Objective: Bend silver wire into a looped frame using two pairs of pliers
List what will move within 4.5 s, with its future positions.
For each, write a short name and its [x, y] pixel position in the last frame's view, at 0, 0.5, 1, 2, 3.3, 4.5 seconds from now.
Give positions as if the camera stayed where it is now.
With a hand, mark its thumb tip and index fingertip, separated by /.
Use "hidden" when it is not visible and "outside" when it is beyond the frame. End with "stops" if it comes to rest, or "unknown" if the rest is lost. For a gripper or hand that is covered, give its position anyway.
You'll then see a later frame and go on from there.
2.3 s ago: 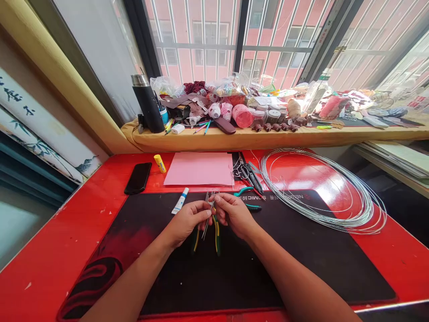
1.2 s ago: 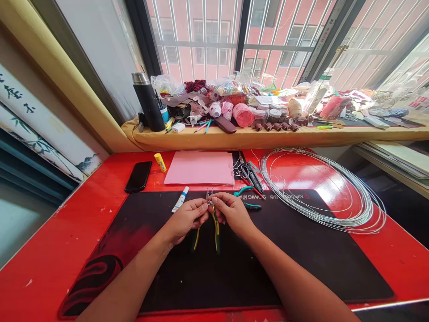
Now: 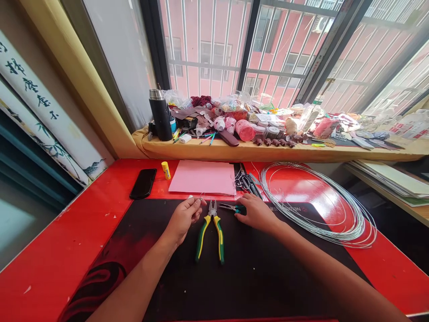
small bent silver wire piece: [202, 199] [202, 199] [206, 203] [204, 201] [211, 205] [213, 207]
teal-handled pliers: [239, 209] [236, 220] [219, 227] [217, 235] [226, 226] [229, 226]
left hand: [204, 198]/[206, 205] [205, 198]/[206, 205] [212, 205]/[209, 212] [207, 200]/[209, 205] [213, 205]/[214, 212] [213, 209]/[216, 215]
right hand: [238, 215]/[236, 208] [236, 208]/[234, 211] [220, 216]/[217, 220] [224, 234]/[207, 234] [229, 220]/[215, 220] [229, 220]/[219, 224]

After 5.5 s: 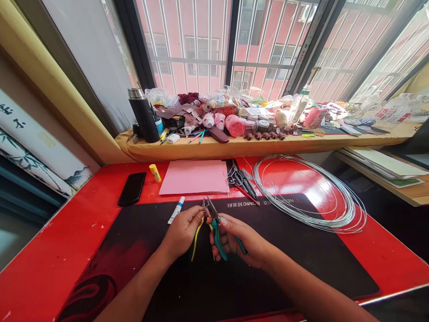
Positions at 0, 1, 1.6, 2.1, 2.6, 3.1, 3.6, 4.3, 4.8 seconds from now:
left hand: [205, 212]/[209, 220] [205, 213]/[209, 220] [206, 215]/[209, 223] [205, 212]/[209, 220] [204, 213]/[209, 220] [197, 217]/[207, 217] [198, 217]/[207, 216] [201, 203]/[205, 211] [203, 204]/[206, 211]

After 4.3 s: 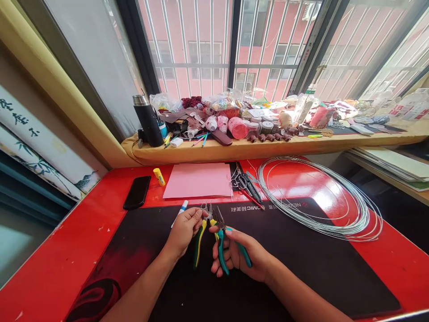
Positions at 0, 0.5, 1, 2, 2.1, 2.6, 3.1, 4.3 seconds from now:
small bent silver wire piece: [204, 209] [205, 209] [206, 210] [207, 211] [207, 211] [208, 215] stops
left hand: [204, 208]/[208, 215] [206, 208]/[209, 215] [208, 209]/[210, 217] [208, 213]/[207, 223] [209, 214]/[208, 224] [210, 216]/[208, 227] [210, 217]/[209, 227] [209, 225]/[213, 230]
right hand: [226, 229]/[211, 230] [225, 228]/[209, 230] [223, 229]/[209, 231] [211, 236]/[209, 232] [212, 235]/[210, 230] [214, 238]/[211, 236] [214, 239]/[210, 236] [219, 240]/[212, 231]

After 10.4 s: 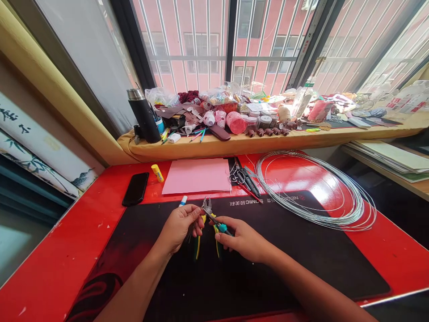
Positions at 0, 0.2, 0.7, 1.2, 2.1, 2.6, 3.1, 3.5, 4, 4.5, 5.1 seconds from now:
small bent silver wire piece: [202, 210] [203, 210] [204, 211] [204, 212] [209, 211] [201, 201] [204, 205] [207, 207] stops
left hand: [206, 208]/[204, 215] [206, 208]/[205, 217] [207, 209]/[206, 218] [207, 210]/[204, 219] [208, 216]/[211, 225] [199, 208]/[196, 216] [203, 214]/[196, 220] [207, 210]/[209, 219] [208, 208]/[210, 216] stops
right hand: [215, 236]/[208, 221] [215, 236]/[209, 222] [215, 236]/[209, 223] [217, 234]/[211, 231] [217, 236]/[210, 226] [218, 230]/[213, 219] [216, 231]/[211, 220] [217, 231]/[213, 225] stops

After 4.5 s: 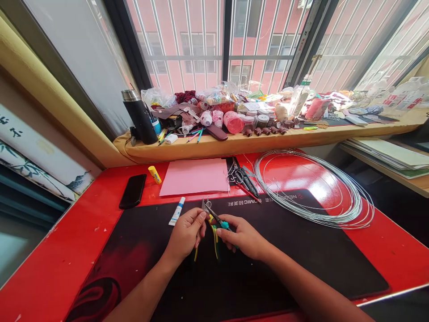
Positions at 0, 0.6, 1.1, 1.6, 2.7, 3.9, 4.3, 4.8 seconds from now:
small bent silver wire piece: [206, 208] [206, 209] [206, 208] [205, 207] [200, 205] [191, 201] [191, 206] [192, 206]
teal-handled pliers: [223, 225] [224, 226] [223, 225] [222, 226] [222, 223] [226, 214] [232, 209] [234, 212]
left hand: [208, 212]/[209, 219] [207, 215]/[210, 218] [205, 213]/[211, 212] [205, 212]/[210, 212] [200, 206]/[204, 212] [192, 201]/[196, 205] [196, 204]/[197, 202] [198, 205]/[195, 205]
right hand: [215, 231]/[210, 226] [216, 231]/[209, 226] [215, 230]/[209, 222] [213, 231]/[208, 224] [213, 227]/[210, 222] [218, 219]/[215, 206] [226, 216]/[227, 198] [217, 209]/[215, 205]

